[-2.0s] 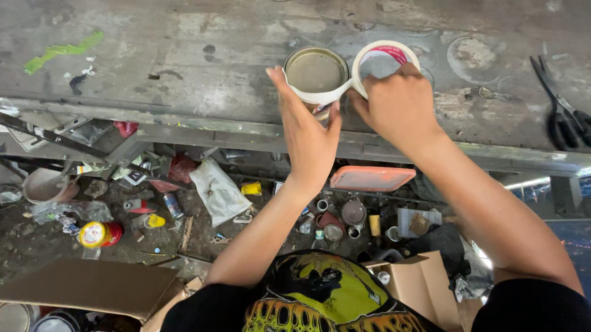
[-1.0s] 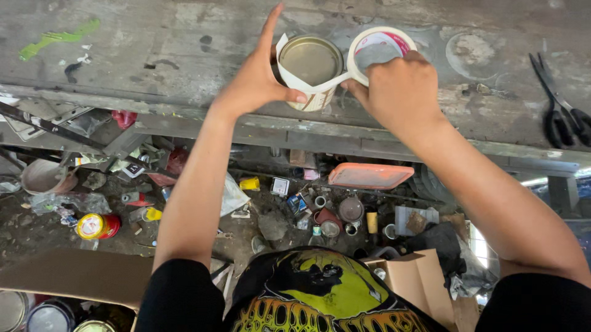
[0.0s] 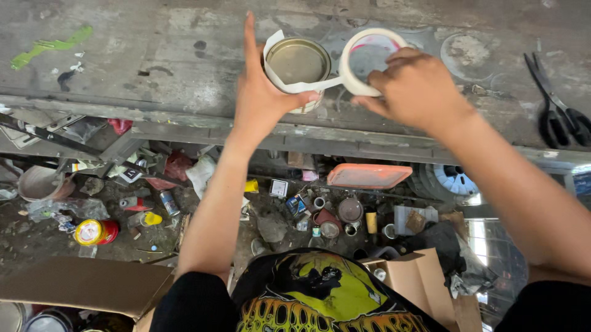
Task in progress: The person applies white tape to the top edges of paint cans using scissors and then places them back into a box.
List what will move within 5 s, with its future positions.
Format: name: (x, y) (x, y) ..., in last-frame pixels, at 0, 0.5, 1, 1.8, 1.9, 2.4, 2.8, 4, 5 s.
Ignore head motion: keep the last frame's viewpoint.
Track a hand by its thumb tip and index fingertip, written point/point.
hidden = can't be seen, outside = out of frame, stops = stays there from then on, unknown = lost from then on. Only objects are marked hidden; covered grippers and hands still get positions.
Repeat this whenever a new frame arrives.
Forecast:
roll of white masking tape: (374, 62) (376, 54) (382, 64) (357, 72) (354, 88) (370, 59) (372, 45) (358, 55) (373, 42)
left hand: (315, 98)/(246, 15) (302, 102)/(275, 4) (335, 98)/(252, 33) (297, 102)/(267, 7) (296, 104)/(267, 9) (330, 98)/(239, 35) (310, 105)/(250, 14) (272, 98)/(293, 23) (296, 93)/outside
right hand: (358, 103)/(381, 83) (343, 86)/(371, 67) (362, 101)/(377, 83) (339, 107)/(348, 88) (348, 110)/(349, 91) (350, 98)/(366, 89) (345, 80)/(370, 70) (334, 78)/(353, 70) (350, 76)/(364, 68)

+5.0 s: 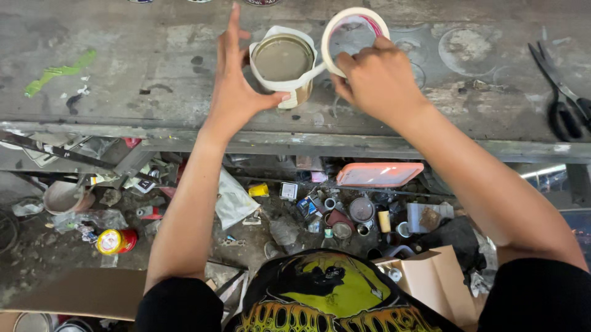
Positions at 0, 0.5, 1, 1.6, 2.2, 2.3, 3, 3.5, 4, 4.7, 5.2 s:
small cream paint can: (283, 65) (301, 67) (301, 67) (301, 67) (301, 67) (301, 67) (301, 67) (301, 67) (301, 67) (288, 63) (286, 62)
roll of white masking tape: (356, 41) (347, 39) (359, 32) (368, 25) (374, 28) (376, 29) (413, 46) (439, 58) (421, 62) stops
black-handled scissors: (560, 89) (560, 89) (560, 89) outside (409, 24) (388, 29) (383, 37) (582, 96) (530, 75) (512, 74) (512, 74)
left hand: (287, 97)/(234, 11) (303, 42)/outside (361, 16)/(359, 7) (365, 6)/outside (370, 3)/outside (371, 4)/(365, 8) unknown
right hand: (338, 76)/(351, 68) (332, 74)/(347, 67) (439, 90)/(457, 53) (581, 110)/outside (452, 57)/(473, 52) (424, 49)/(441, 50) (442, 40)/(436, 33) (572, 114)/outside (528, 101)/(551, 80) (318, 105)/(307, 83) (310, 95)/(303, 78)

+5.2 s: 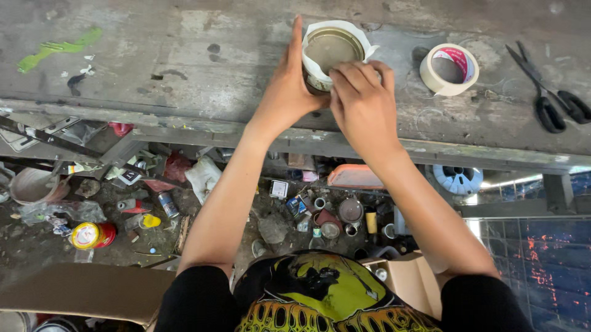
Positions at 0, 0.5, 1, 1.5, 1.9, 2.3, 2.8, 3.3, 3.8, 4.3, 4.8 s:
small cream paint can: (332, 53) (336, 63) (338, 55) (331, 57) (332, 58) (334, 57) (336, 55) (338, 53) (343, 63) (337, 60) (338, 62)
left hand: (330, 97)/(293, 15) (309, 100)/(292, 12) (329, 96)/(333, 78) (310, 92)/(313, 77) (316, 87)/(317, 73) (315, 87)/(316, 73) (316, 96)/(319, 70) (331, 94)/(333, 69) (312, 92)/(319, 68) (325, 95)/(331, 79) (327, 89)/(328, 73)
right hand: (339, 91)/(336, 72) (357, 113)/(356, 103) (342, 96)/(344, 76) (346, 94)/(370, 76) (355, 75)/(359, 77) (355, 73)/(356, 77) (341, 105)/(342, 96) (340, 87)/(344, 68) (361, 102)/(365, 92) (346, 91)/(346, 78) (337, 83)/(343, 67)

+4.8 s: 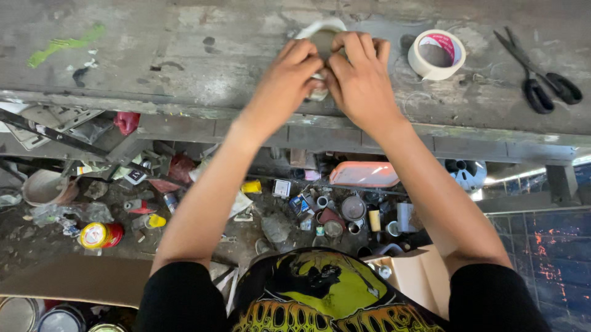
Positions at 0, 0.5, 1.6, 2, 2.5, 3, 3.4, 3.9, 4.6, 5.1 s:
small cream paint can: (322, 55) (327, 58) (334, 62) (332, 59) (334, 56) (327, 60) stops
left hand: (318, 84)/(317, 68) (321, 94)/(326, 78) (312, 84)/(318, 68) (332, 89)/(331, 77) (340, 90)/(339, 71) (317, 91)/(320, 69) (332, 91)/(330, 75) (328, 87)/(325, 73) (332, 91)/(329, 77) (334, 90)/(329, 77)
right hand: (326, 77)/(332, 61) (340, 93)/(342, 85) (353, 93)/(358, 77) (345, 88)/(348, 80) (341, 80)/(345, 71) (349, 95)/(353, 87) (345, 87)/(346, 77) (338, 79)/(339, 70) (345, 87)/(347, 77) (348, 86)/(344, 73)

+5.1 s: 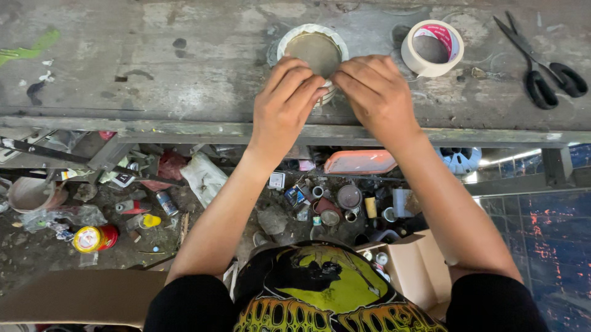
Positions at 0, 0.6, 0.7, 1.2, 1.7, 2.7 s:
small cream paint can: (312, 59) (310, 60) (311, 56) (308, 55) (334, 1) outside
left hand: (325, 93)/(319, 80) (312, 91)/(305, 74) (320, 94)/(312, 75) (322, 83)/(315, 67) (320, 39)/outside (281, 65)/(259, 29)
right hand: (341, 88)/(336, 75) (338, 89)/(337, 63) (333, 86)/(336, 65) (330, 88)/(328, 63) (331, 39)/outside (286, 28)/outside

